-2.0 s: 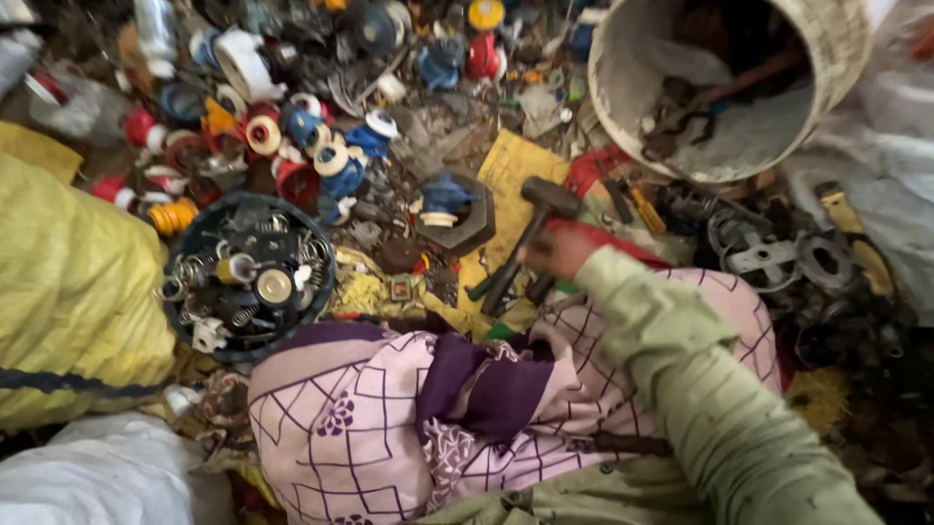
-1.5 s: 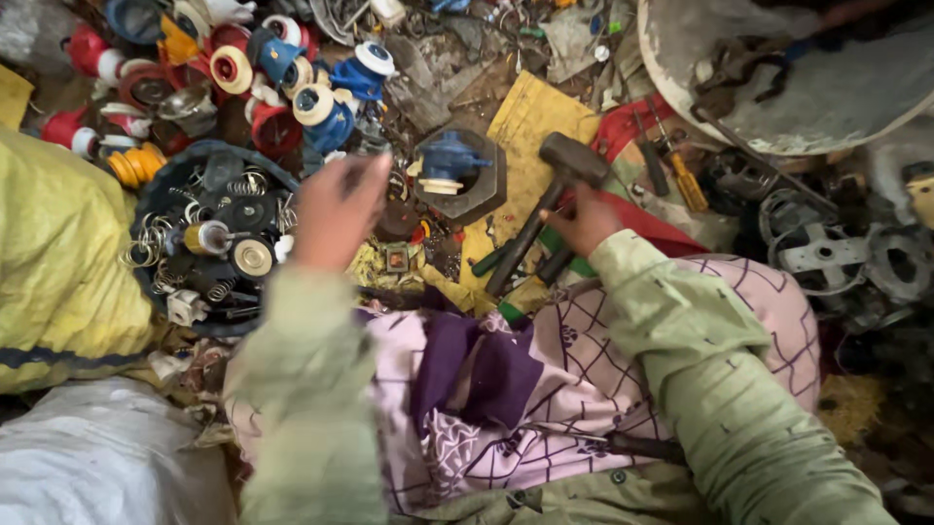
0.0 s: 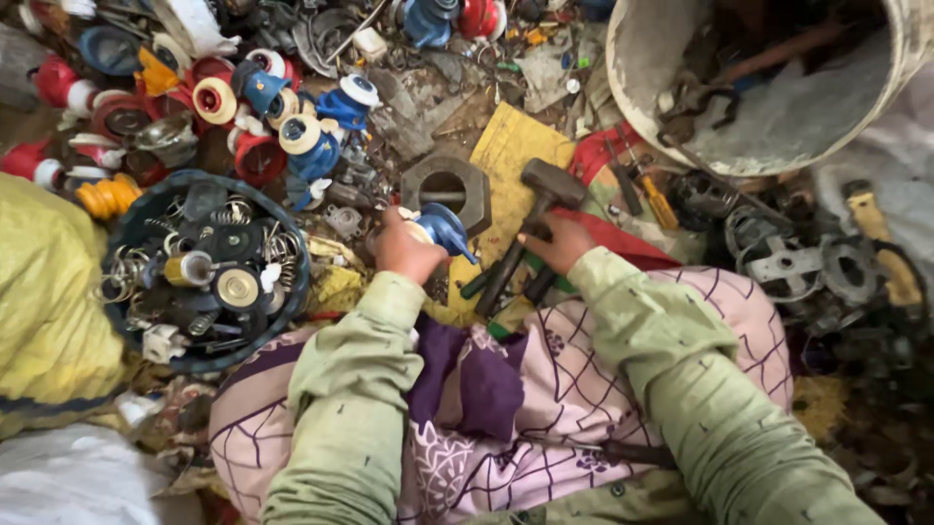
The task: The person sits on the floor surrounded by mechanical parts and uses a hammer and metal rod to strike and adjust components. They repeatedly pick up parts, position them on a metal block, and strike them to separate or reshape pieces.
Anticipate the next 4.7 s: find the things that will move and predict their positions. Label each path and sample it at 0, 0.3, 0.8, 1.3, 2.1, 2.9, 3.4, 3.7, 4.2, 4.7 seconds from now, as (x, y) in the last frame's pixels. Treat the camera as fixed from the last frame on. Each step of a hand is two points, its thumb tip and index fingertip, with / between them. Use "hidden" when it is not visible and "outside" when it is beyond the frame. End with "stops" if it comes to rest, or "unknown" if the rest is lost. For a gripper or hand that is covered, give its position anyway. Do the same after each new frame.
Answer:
blue gas regulator body: (439, 230) (311, 166) (322, 163) (356, 158) (447, 212) (455, 214) (460, 209) (460, 211) (454, 211) (441, 211)
hammer: (543, 201) (543, 201) (543, 201) (543, 201) (546, 198) (556, 188) (569, 177) (547, 176) (549, 174) (466, 211)
dark green-handled screwdriver: (480, 281) (480, 281) (480, 281) (480, 281) (480, 281) (468, 258) stops
left hand: (443, 248)/(401, 210) (330, 197)/(342, 176) (334, 181)/(350, 167) (365, 182)/(380, 175) (451, 238)/(407, 202) (458, 246)/(410, 203) (459, 240)/(418, 203) (460, 242)/(418, 206) (454, 242)/(412, 200) (448, 234)/(412, 192)
right hand: (522, 240)/(534, 228) (502, 234)/(505, 197) (416, 222)/(420, 191) (484, 214)/(489, 172) (519, 234)/(546, 220) (551, 204)/(545, 213) (566, 231)/(572, 228) (527, 254)/(545, 207) (556, 249)/(548, 249) (486, 253)/(501, 268)

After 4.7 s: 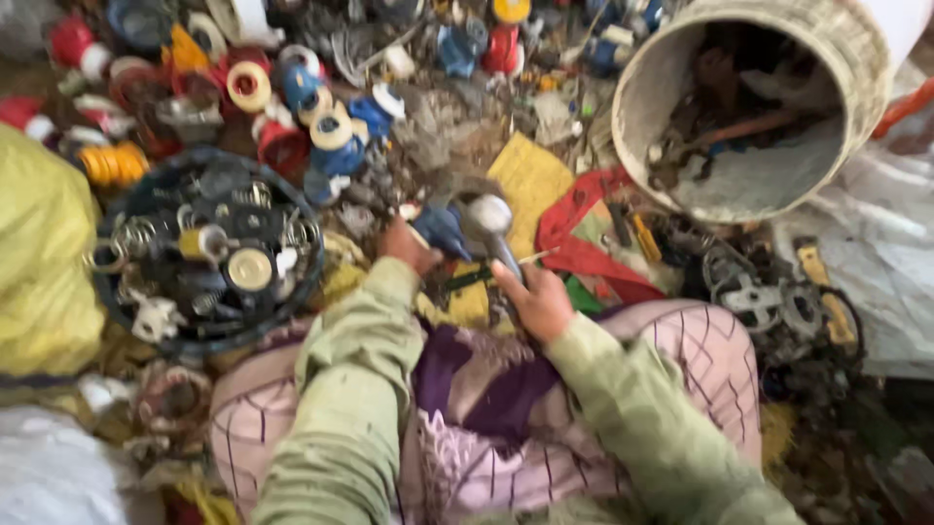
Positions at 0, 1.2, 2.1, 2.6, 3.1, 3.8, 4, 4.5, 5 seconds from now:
blue gas regulator body: (439, 229) (438, 228) (431, 228) (432, 226) (431, 227) (428, 224) (429, 226) (420, 231) (414, 223)
hammer: (489, 222) (461, 208) (477, 190) (473, 193) (575, 142) (518, 174) (556, 193) (513, 179) (571, 217)
left hand: (445, 251)/(415, 207) (441, 253)/(407, 216) (440, 248)/(403, 205) (441, 254)/(406, 217) (441, 248)/(404, 210) (437, 248)/(400, 217) (436, 249)/(400, 217) (434, 248)/(397, 216) (414, 244)/(393, 213)
right hand: (495, 266)/(504, 283) (474, 245)/(501, 257) (490, 225)/(501, 258) (479, 239)/(506, 252) (543, 231)/(534, 230) (533, 238)/(527, 263) (510, 256)/(518, 257) (529, 229)/(528, 256) (550, 251)/(559, 257)

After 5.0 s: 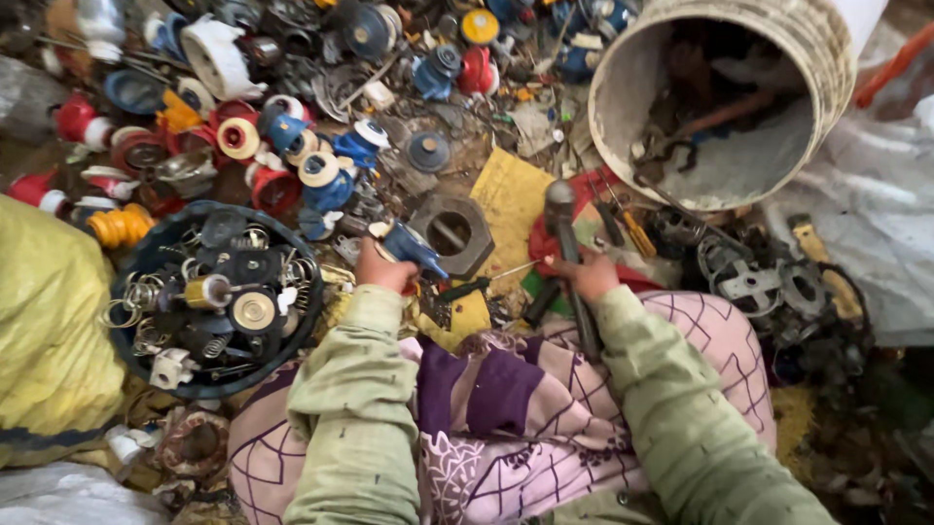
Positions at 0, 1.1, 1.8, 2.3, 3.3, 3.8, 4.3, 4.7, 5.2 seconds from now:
blue gas regulator body: (409, 246) (451, 238) stops
hammer: (563, 222) (536, 224) (528, 214) stops
round blue regulator cover: (428, 150) (428, 150) (428, 150) (422, 157) (537, 229) (528, 231) (468, 300) outside hidden
left hand: (413, 266)/(390, 238) (506, 321)/(510, 310) (412, 165)/(400, 159) (407, 160)/(410, 151) (202, 309)/(150, 283) (205, 279)/(178, 273) (439, 302)/(436, 294) outside (413, 227)/(396, 207)
right hand: (547, 257)/(558, 262) (534, 233)/(533, 230) (493, 257)/(497, 255) (484, 267)/(484, 273) (552, 202)/(530, 206) (540, 201)/(514, 209) (515, 236)/(476, 249) (508, 231)/(496, 234) (519, 241)/(512, 246)

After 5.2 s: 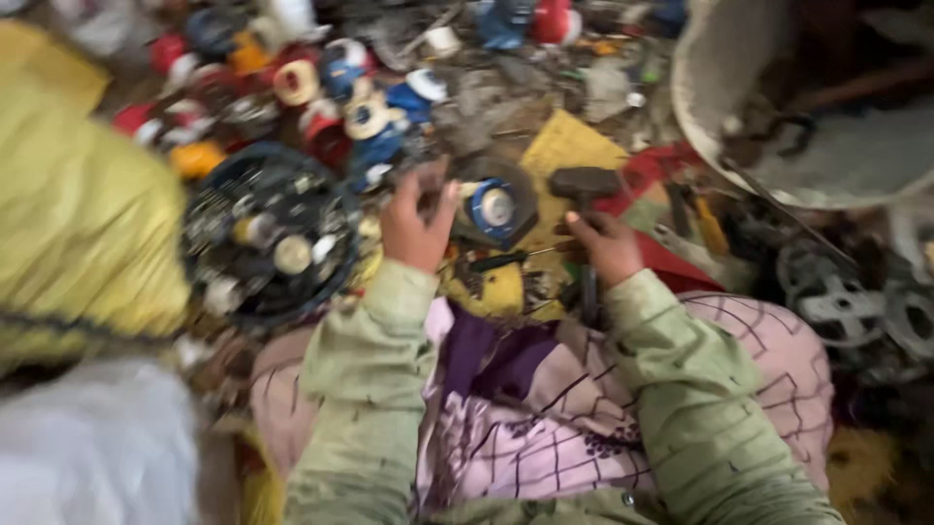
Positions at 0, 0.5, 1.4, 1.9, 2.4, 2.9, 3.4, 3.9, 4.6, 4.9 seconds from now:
blue gas regulator body: (492, 207) (494, 216) (560, 259) (560, 257) (564, 258) (561, 261) (583, 252) (581, 253) (568, 241) (595, 226)
round diaphragm disc with metal center: (496, 206) (498, 216) (557, 261) (557, 261) (558, 262) (556, 267) (424, 209) (219, 185) (226, 196) (226, 196)
left hand: (454, 191)/(440, 168) (499, 259)/(495, 183) (565, 277)/(550, 231) (575, 291)/(551, 266) (537, 248)/(533, 232) (536, 248)/(526, 244) (406, 204)/(398, 204) (224, 189)/(212, 188) (407, 211)/(386, 215) (459, 264)/(440, 251)
right hand: (573, 217)/(566, 221) (548, 243)/(541, 249) (595, 216)/(541, 234) (608, 213)/(549, 228) (615, 212)/(556, 225) (612, 213)/(550, 228) (623, 208)/(563, 227) (620, 207)/(560, 227) (594, 223)/(570, 224) (624, 216)/(600, 212)

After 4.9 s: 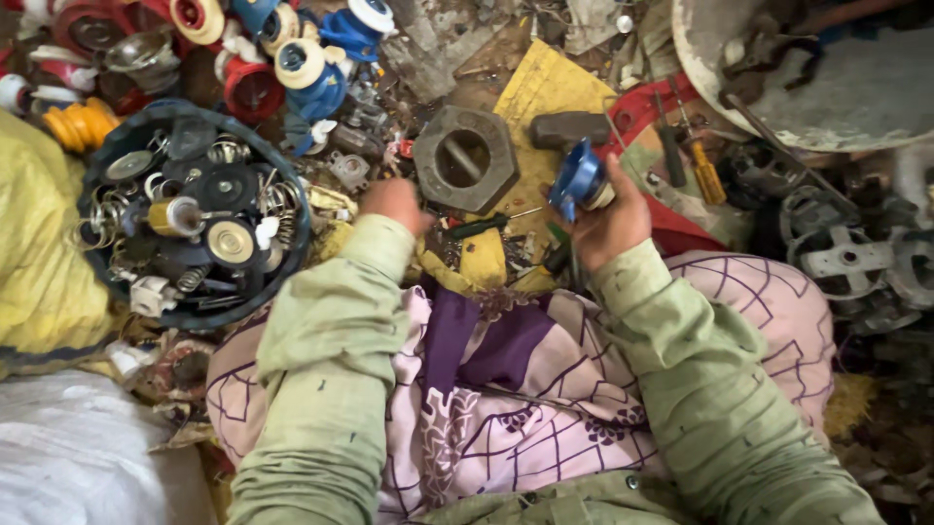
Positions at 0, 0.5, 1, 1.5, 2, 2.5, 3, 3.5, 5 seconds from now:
blue gas regulator body: (582, 178) (597, 177) (578, 185) (616, 168) (613, 170) (593, 169) (580, 166) (570, 169) (558, 173)
dark green-handled screwdriver: (480, 226) (500, 239) (497, 240) (486, 236) (474, 232) stops
left hand: (430, 225)/(407, 210) (480, 243)/(480, 243) (470, 260)/(466, 248) (494, 272)/(495, 270) (553, 394)/(545, 397) (338, 274)/(321, 267) (403, 240)/(398, 242) (340, 197)/(338, 200) (346, 243)/(322, 235)
right hand: (614, 164)/(586, 160) (633, 161)/(602, 156) (613, 164)/(587, 167) (661, 149)/(626, 140) (655, 151)/(606, 152) (641, 149)/(593, 149) (624, 143)/(577, 149) (613, 143)/(568, 151) (595, 145)/(559, 153)

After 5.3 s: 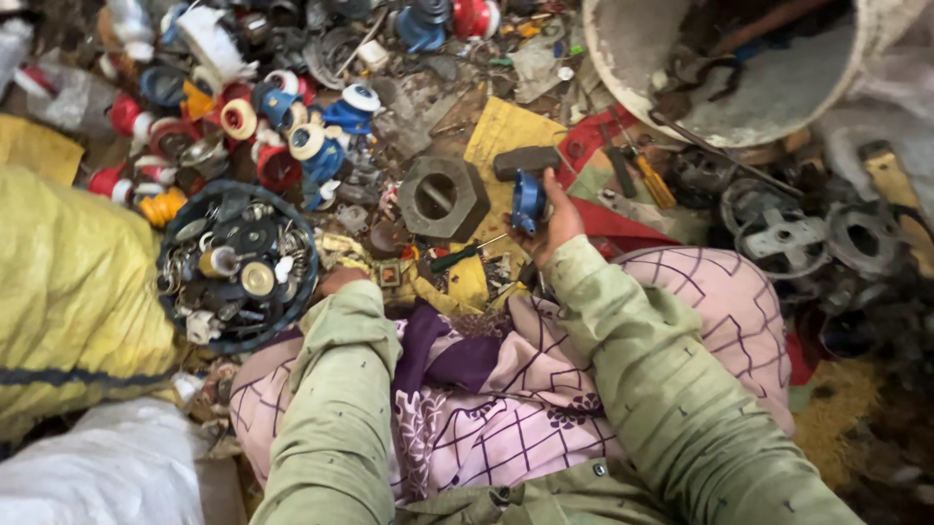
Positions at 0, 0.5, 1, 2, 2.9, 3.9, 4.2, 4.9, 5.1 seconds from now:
blue gas regulator body: (530, 201) (523, 202) (526, 204) (526, 217) (491, 168) (451, 156) (450, 153) (463, 148) (465, 147)
hammer: (525, 162) (525, 162) (525, 162) (525, 162) (525, 162) (524, 170) (515, 132) (477, 133) (483, 130)
red-handled pliers: hidden hidden (371, 268) (455, 257) (426, 233) (407, 220) (407, 211) (422, 206) (422, 207)
left hand: (369, 300)/(351, 294) (359, 299)/(345, 293) (367, 287)/(342, 294) (469, 313)/(468, 307) (445, 277)/(429, 251) (429, 240)/(419, 232) (436, 238)/(421, 228) (443, 221)/(436, 216) (440, 224)/(436, 220)
right hand: (553, 172)/(531, 185) (549, 171)/(524, 185) (550, 175)/(528, 184) (541, 177)/(534, 178) (577, 163)/(567, 169) (528, 203)/(527, 212) (527, 217)/(546, 200) (506, 200)/(537, 204) (514, 211)/(543, 214)

